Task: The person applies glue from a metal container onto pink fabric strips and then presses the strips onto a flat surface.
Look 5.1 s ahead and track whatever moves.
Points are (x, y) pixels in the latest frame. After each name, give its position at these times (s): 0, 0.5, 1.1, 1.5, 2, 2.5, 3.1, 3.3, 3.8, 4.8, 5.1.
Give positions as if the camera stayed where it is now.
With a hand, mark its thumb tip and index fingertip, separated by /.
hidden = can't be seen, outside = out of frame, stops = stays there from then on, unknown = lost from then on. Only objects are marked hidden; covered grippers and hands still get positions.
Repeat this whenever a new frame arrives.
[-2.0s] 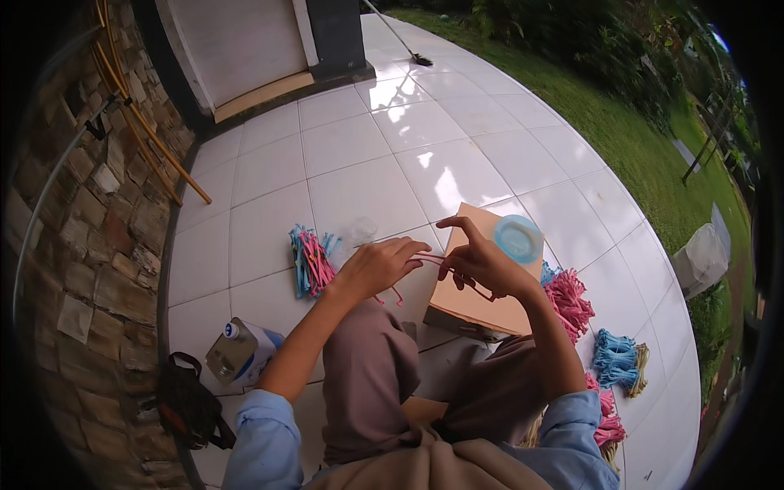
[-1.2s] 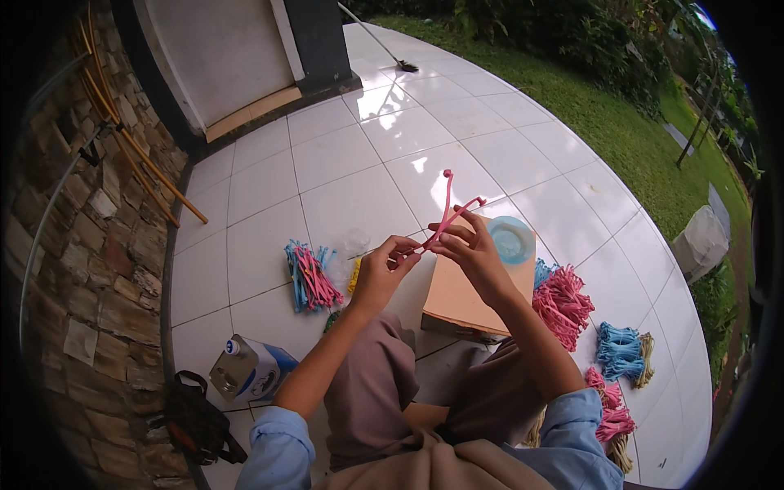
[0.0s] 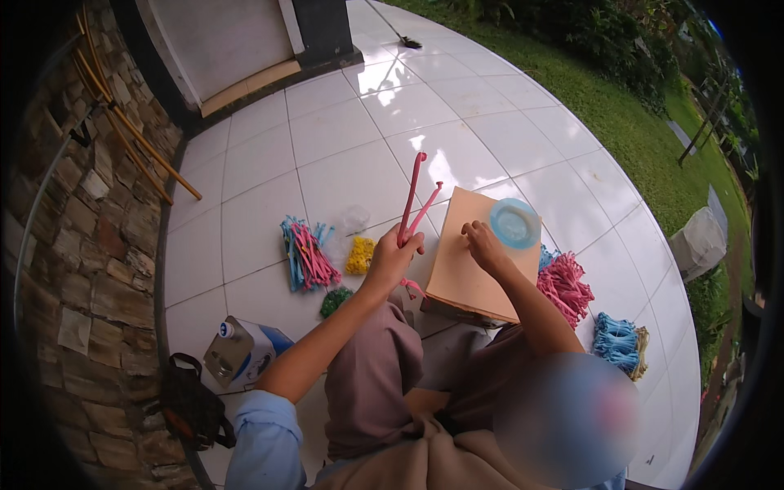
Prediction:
pair of pink fabric strips: (402, 243) (403, 240) (425, 246) (431, 242) (425, 242) (427, 244) (427, 244) (427, 245) (426, 237) (404, 227) (420, 216)
small yellow plastic piece: (462, 232) (452, 227) (463, 245) (472, 230) (462, 225) (458, 230) (458, 229) (457, 228) (451, 224) (429, 213) (448, 192)
left hand: (421, 235)/(407, 241) (429, 237)/(410, 243) (452, 249)/(428, 246) (438, 242)/(440, 239) (445, 241)/(433, 240) (444, 242)/(423, 243) (447, 243)/(425, 244) (446, 241)/(424, 244) (440, 230)/(414, 240) (422, 225)/(400, 237) (417, 230)/(404, 214)
right hand: (473, 239)/(466, 233) (459, 225)/(462, 201) (463, 243)/(477, 212) (476, 227)/(495, 199) (467, 224)/(489, 205) (462, 225)/(486, 207) (460, 226)/(485, 208) (457, 228)/(482, 208) (460, 214)/(494, 199) (434, 211)/(474, 172) (455, 187)/(485, 168)

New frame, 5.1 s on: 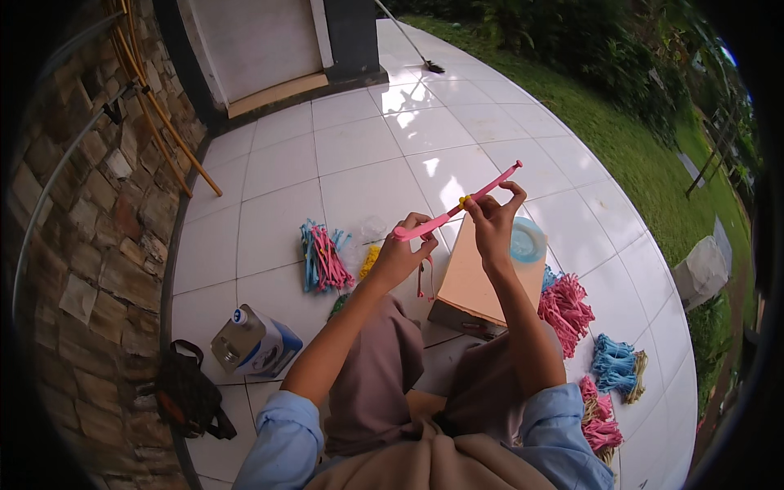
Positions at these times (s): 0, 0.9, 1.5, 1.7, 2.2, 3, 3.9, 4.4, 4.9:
pair of pink fabric strips: (439, 222) (323, 249) (331, 260) hidden hidden hidden hidden hidden hidden
small yellow plastic piece: (464, 202) (323, 253) (326, 259) hidden hidden hidden hidden hidden hidden
pair of pink fabric strips: hidden hidden hidden hidden hidden hidden hidden (624, 275) (607, 270)
left hand: (434, 234)/(424, 219) (322, 258)/(318, 250) (330, 266)/(319, 249) (351, 228)/(345, 214) (510, 317)/(510, 311) (528, 331)/(536, 321) (564, 316)/(566, 311) (606, 264)/(610, 260) (600, 262)/(593, 267)
right hand: (471, 198)/(498, 183) (330, 265)/(331, 257) (342, 273)/(345, 253) (362, 263)/(358, 243) (564, 309)/(575, 307) (558, 341)/(558, 336) (587, 318)/(591, 310) (670, 283)/(679, 271) (599, 268)/(627, 285)

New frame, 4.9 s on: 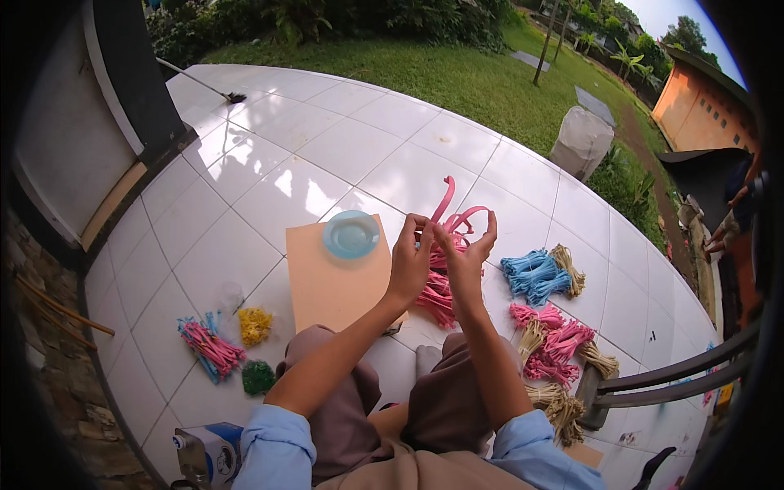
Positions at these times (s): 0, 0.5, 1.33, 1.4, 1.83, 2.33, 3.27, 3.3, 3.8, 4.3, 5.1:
pair of pink fabric strips: (448, 222) (433, 180) (449, 255) (452, 256) (436, 241) (419, 244) (401, 236) (402, 236) (399, 272) (387, 266) (387, 267)
left hand: (431, 221)/(431, 228) (392, 205)/(406, 213) (456, 269)/(462, 259) (457, 258)/(459, 250) (418, 214)/(427, 241) (393, 211)/(409, 216) (335, 197)/(349, 201) (333, 196)/(346, 200) (340, 292)/(358, 281) (339, 293)/(351, 275) (339, 290)/(352, 275)
right hand: (434, 228)/(487, 218) (495, 229)/(514, 222) (491, 214)/(485, 194) (499, 212)/(485, 199) (524, 210)/(499, 198) (456, 223)/(437, 222) (431, 239)/(420, 223) (433, 236)/(421, 223) (413, 267)/(420, 248) (403, 261)/(407, 245) (401, 261)/(403, 248)

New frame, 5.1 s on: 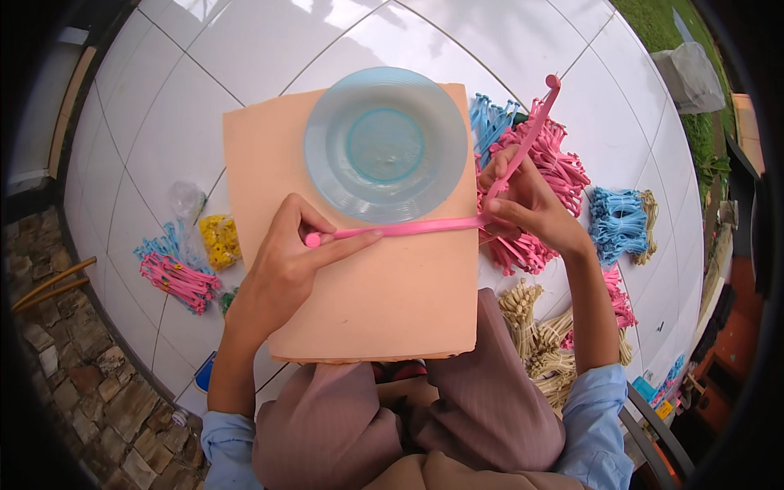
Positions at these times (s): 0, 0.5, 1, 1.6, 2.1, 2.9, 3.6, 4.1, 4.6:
pair of pink fabric strips: (456, 223) (455, 223) (457, 220) (451, 221) (454, 220) (447, 225) (413, 244) (422, 237) (424, 240)
left hand: (344, 261)/(373, 234) (342, 264)/(372, 231) (346, 266)/(376, 235) (364, 266)/(419, 226) (368, 271)/(416, 227) (375, 274)/(406, 237) (397, 273)/(406, 234) (388, 274)/(404, 228) (384, 277)/(407, 223)
right hand: (486, 209)/(493, 173) (486, 203)/(490, 168) (477, 198)/(472, 146) (483, 191)/(493, 152) (505, 155)/(507, 159) (534, 171)/(538, 179) (413, 222)/(378, 159) (435, 216)/(426, 178) (446, 208)/(418, 159)

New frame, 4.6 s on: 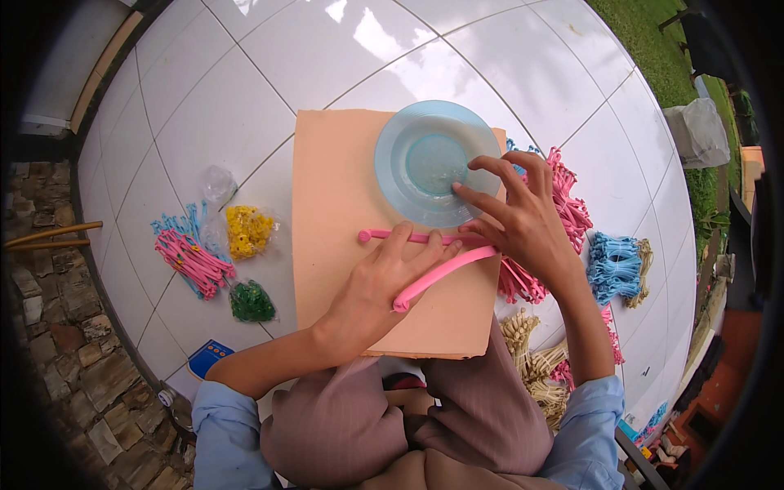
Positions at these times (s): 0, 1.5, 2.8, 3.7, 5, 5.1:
pair of pink fabric strips: (459, 251) (384, 246) (382, 261) stops
translucent blue plate: (437, 164) (453, 165) stops
blue and silver metal glue can: (203, 364) (203, 364) (203, 364) (216, 350) (129, 262) (141, 232)
left hand: (418, 280)/(448, 235) (360, 215)/(380, 204) (222, 311)/(233, 288) (189, 408)/(178, 414) unknown
right hand: (476, 229)/(462, 184) (403, 253)/(428, 241) (198, 358)/(231, 353) (208, 400)/(164, 388) unknown

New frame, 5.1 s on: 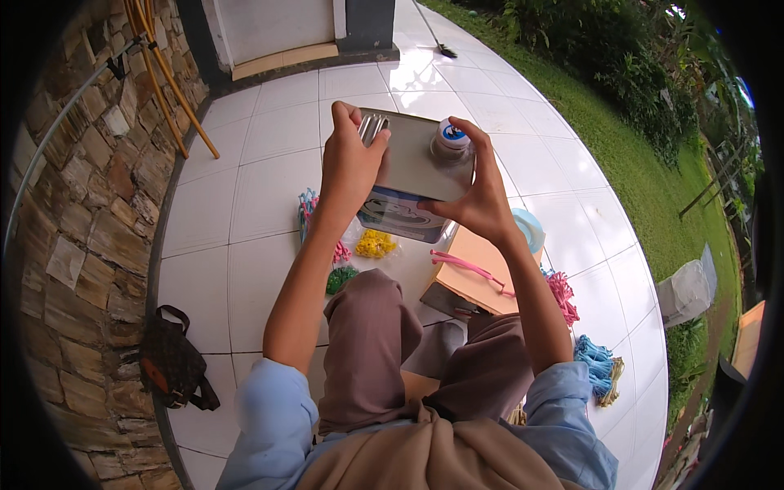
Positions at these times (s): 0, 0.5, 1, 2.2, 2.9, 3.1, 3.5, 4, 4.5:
blue and silver metal glue can: (405, 175) (481, 203) (485, 204) (486, 207) (493, 206) (481, 200) (482, 174) (484, 152) (466, 177)
white and blue can cap: (453, 134) (528, 169) (532, 167) (535, 256) (520, 264) stops
left hand: (386, 131)/(356, 123) (474, 157)/(457, 140) (501, 178)/(480, 152) (496, 174)/(476, 150) (500, 172)/(483, 151) (490, 161)/(463, 142) (427, 106)/(402, 104) (402, 155)/(423, 153) (418, 133)/(410, 132)
right hand: (429, 203)/(453, 121) (496, 214)/(525, 160) (523, 173)/(532, 157) (522, 265)/(536, 243) (497, 230)/(544, 176) (483, 220)/(532, 168) (492, 190)/(551, 154) (515, 170)/(560, 150) (495, 219)/(512, 218)

